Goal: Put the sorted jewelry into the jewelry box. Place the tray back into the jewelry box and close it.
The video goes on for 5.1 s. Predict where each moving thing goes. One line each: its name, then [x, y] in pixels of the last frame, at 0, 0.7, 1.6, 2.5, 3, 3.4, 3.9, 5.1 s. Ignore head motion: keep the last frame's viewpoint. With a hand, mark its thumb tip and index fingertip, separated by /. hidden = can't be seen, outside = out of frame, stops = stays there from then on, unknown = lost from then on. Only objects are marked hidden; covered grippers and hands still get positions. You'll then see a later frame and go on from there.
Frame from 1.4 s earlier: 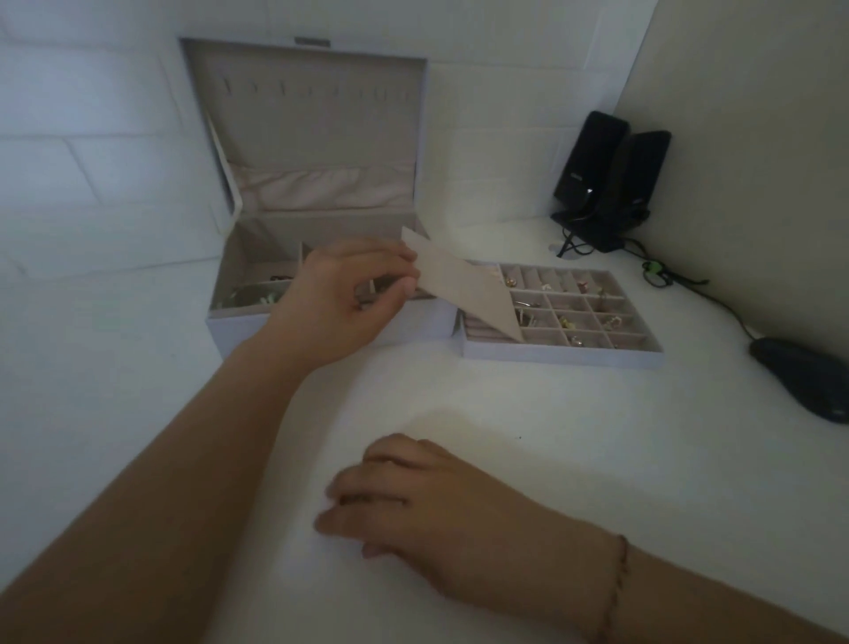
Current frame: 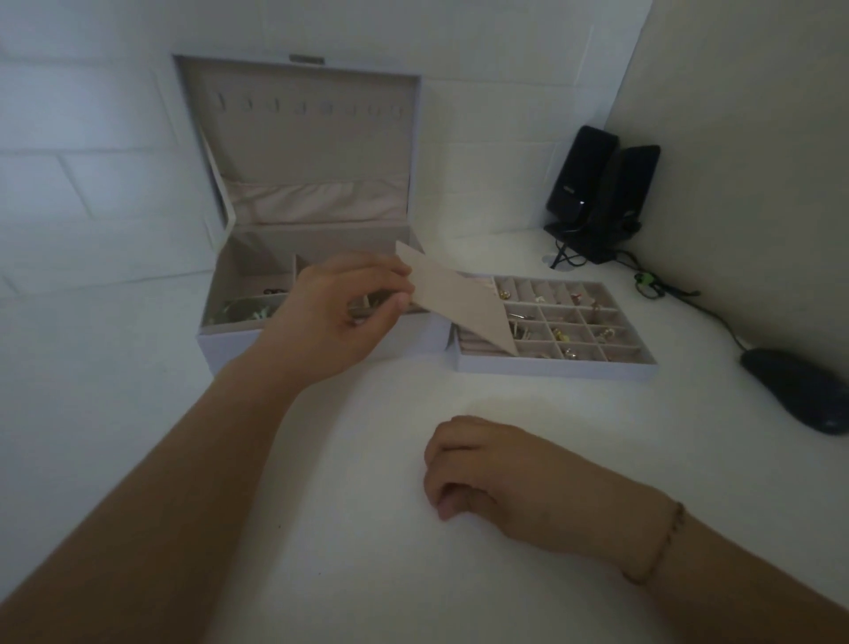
jewelry tray with beige flap: [545, 327] [546, 321] [551, 319] [543, 323] [559, 324] [564, 278] [331, 252] [318, 276]
left hand: [399, 292]/[404, 285] [399, 297]/[404, 288] [444, 309]/[453, 249] [507, 396]/[505, 353] [491, 355]/[487, 350] [488, 327]/[479, 333] [251, 313]/[248, 310] [157, 279]/[158, 260]
right hand: [437, 496]/[436, 500] [545, 333]/[539, 326] [553, 321]/[560, 290] [582, 349]/[601, 312] [596, 371]/[622, 313] [612, 326]/[643, 270] [390, 293]/[425, 237] [437, 21]/[439, 75]

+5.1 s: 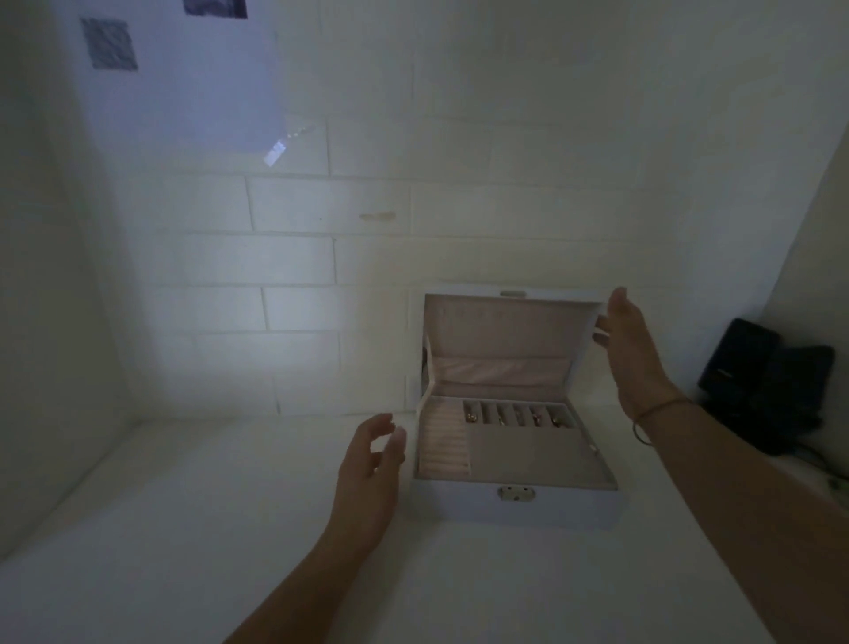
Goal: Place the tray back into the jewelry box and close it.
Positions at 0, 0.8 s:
left hand: [398, 430]/[396, 414] [426, 439]/[420, 423]
right hand: [622, 281]/[607, 293] [614, 475]/[604, 464]

